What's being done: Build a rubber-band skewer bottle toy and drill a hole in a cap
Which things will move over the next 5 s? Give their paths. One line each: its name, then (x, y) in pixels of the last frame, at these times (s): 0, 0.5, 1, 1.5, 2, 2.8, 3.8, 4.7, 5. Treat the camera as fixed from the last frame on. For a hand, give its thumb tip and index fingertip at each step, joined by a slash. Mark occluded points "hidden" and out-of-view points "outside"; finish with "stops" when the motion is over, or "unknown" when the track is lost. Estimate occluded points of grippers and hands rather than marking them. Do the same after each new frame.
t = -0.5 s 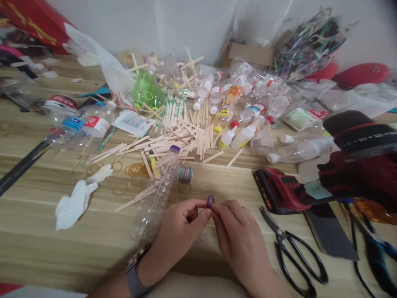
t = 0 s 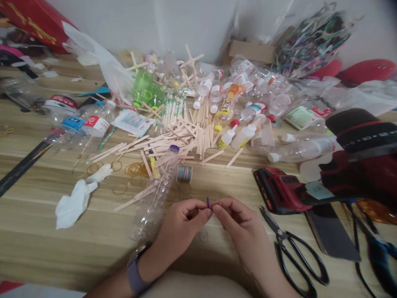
purple plastic ring: (208, 203) (216, 214) (218, 212) (220, 225) (223, 231) (219, 232) (217, 217) hidden hidden
short piece of multicolored string: (210, 209) (211, 211) (211, 214) hidden hidden hidden (218, 223) (215, 224) (214, 225)
left hand: (212, 210)/(213, 217) (215, 218)/(216, 217) (211, 213)/(209, 220) (219, 222)/(216, 229) (220, 235)/(218, 236) (223, 238)/(218, 239) (219, 222)/(213, 217) (221, 236)/(223, 241) (215, 219)/(205, 232)
right hand: (213, 205)/(211, 211) (225, 208)/(217, 214) (229, 208)/(221, 209) (230, 208)/(219, 208) (223, 207)/(214, 208) (207, 207)/(207, 216) (229, 230)/(219, 232) (230, 224)/(219, 230) (224, 220)/(218, 221)

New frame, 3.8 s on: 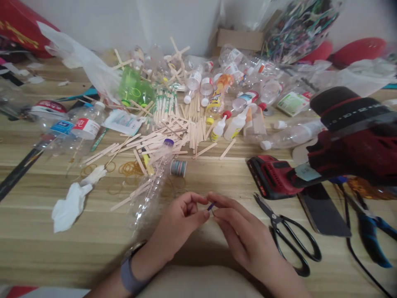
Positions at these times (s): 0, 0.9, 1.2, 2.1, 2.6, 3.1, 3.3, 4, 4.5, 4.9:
purple plastic ring: (210, 207) hidden hidden hidden (203, 208) (206, 215) (207, 217) (213, 227) (214, 227) (214, 232)
short piece of multicolored string: (211, 213) (208, 214) (206, 214) hidden hidden hidden hidden (209, 220) (211, 228) hidden
left hand: (212, 211)/(207, 207) (214, 224)/(217, 229) (207, 209)/(199, 222) (201, 217)/(203, 224) (202, 221)/(203, 230) (206, 214)/(201, 222) (207, 218)/(201, 224) (203, 218)/(202, 226) (199, 231)/(211, 233) (199, 232)/(211, 238)
right hand: (222, 218)/(211, 220) (222, 212)/(212, 219) (216, 209)/(211, 210) (210, 226)/(204, 235) (213, 219)/(206, 225) (212, 218)/(203, 217) (211, 215)/(206, 220) (219, 218)/(223, 231) (230, 217)/(228, 231) (234, 224)/(233, 235)

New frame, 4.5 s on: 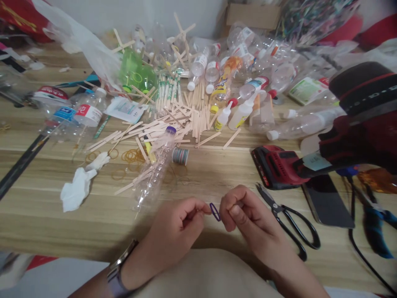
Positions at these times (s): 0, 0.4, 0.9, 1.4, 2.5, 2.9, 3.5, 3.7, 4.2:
purple plastic ring: (215, 212) (214, 216) (212, 227) (213, 234) (201, 209) (200, 205) (203, 216) (204, 226) (202, 236)
short piece of multicolored string: (212, 213) hidden hidden hidden (205, 209) (203, 211) (207, 218) (209, 224) (209, 231)
left hand: (199, 215)/(211, 218) (199, 216)/(211, 222) (198, 229)/(209, 244) (202, 240)/(206, 256) (199, 214)/(200, 212) (197, 215)/(199, 208) (200, 214)/(204, 220) (204, 216)/(206, 223) (205, 224)/(202, 229)
right hand: (231, 203)/(229, 216) (235, 209)/(233, 219) (236, 212)/(235, 222) (231, 236)/(231, 256) (213, 204)/(207, 210) (215, 206)/(205, 213) (211, 209)/(203, 215) (208, 211)/(209, 212) (205, 217)/(212, 218)

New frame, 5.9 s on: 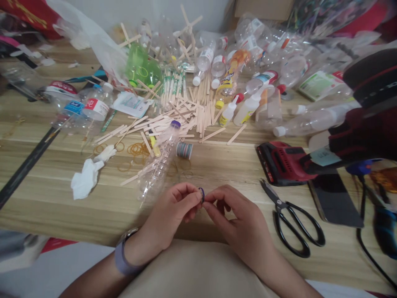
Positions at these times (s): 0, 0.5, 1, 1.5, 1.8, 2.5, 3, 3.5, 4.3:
purple plastic ring: (201, 195) (202, 193) (203, 191) (207, 196) (209, 194) (208, 199) (203, 197) (209, 205) (211, 219)
short piece of multicolored string: hidden hidden hidden (207, 205) (208, 203) (211, 200) (211, 200) (212, 208) (204, 215)
left hand: (205, 193)/(199, 202) (207, 194)/(202, 202) (209, 194)/(201, 202) (211, 199)/(204, 207) (211, 200)/(207, 206) (206, 196)/(195, 206) (204, 197)/(205, 202) (204, 208)/(210, 211) (199, 214)/(201, 221)
right hand: (209, 201)/(204, 206) (209, 199)/(205, 200) (210, 198)/(206, 202) (216, 199)/(211, 208) (215, 200)/(210, 205) (233, 205)/(236, 216) (231, 192)/(227, 202) (229, 200)/(229, 225) (258, 221)/(246, 228)

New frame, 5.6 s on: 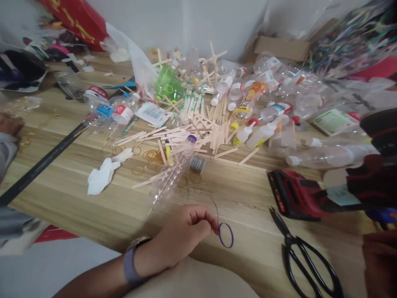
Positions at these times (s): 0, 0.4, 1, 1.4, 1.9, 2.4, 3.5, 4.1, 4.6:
purple plastic ring: (226, 235) (227, 236) (225, 236) (224, 236) (228, 234) (214, 221) (223, 233) (220, 224) (220, 234)
short piece of multicolored string: (216, 212) (216, 209) (218, 214) (217, 208) (223, 211) (215, 222) (228, 232) hidden hidden
black smartphone: hidden hidden (373, 258) (360, 243) (355, 245) stops
left hand: (208, 228)/(218, 234) (209, 228)/(219, 235) (210, 229)/(214, 236) (214, 228)/(213, 236) (218, 227)/(218, 237) (211, 218)/(212, 223) (215, 232)/(227, 242) (218, 232)/(226, 245) (217, 241)/(219, 258)

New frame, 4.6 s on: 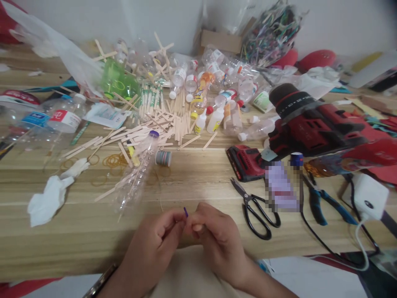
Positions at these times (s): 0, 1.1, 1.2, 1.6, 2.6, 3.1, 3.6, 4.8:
purple plastic ring: (185, 213) (182, 206) (182, 207) (183, 209) (205, 199) (216, 193) (216, 193) hidden
short piece of multicolored string: hidden hidden hidden (183, 210) (199, 200) (199, 200) (199, 200) hidden
clear bottle with purple cap and skewer: (136, 173) (136, 173) (136, 173) (136, 173) (136, 173) (135, 174) (154, 170) (197, 146)
left hand: (185, 220)/(190, 234) (182, 208)/(187, 212) (182, 208)/(187, 212) (179, 210)/(187, 219) (116, 216)/(115, 222) (125, 210)/(131, 220) unknown
right hand: (195, 220)/(192, 242) (193, 208)/(182, 207) (192, 208)/(181, 209) (192, 208)/(184, 215) (210, 185)/(208, 171) (168, 200)/(160, 197) (147, 188)/(143, 183) (192, 168)/(189, 157)

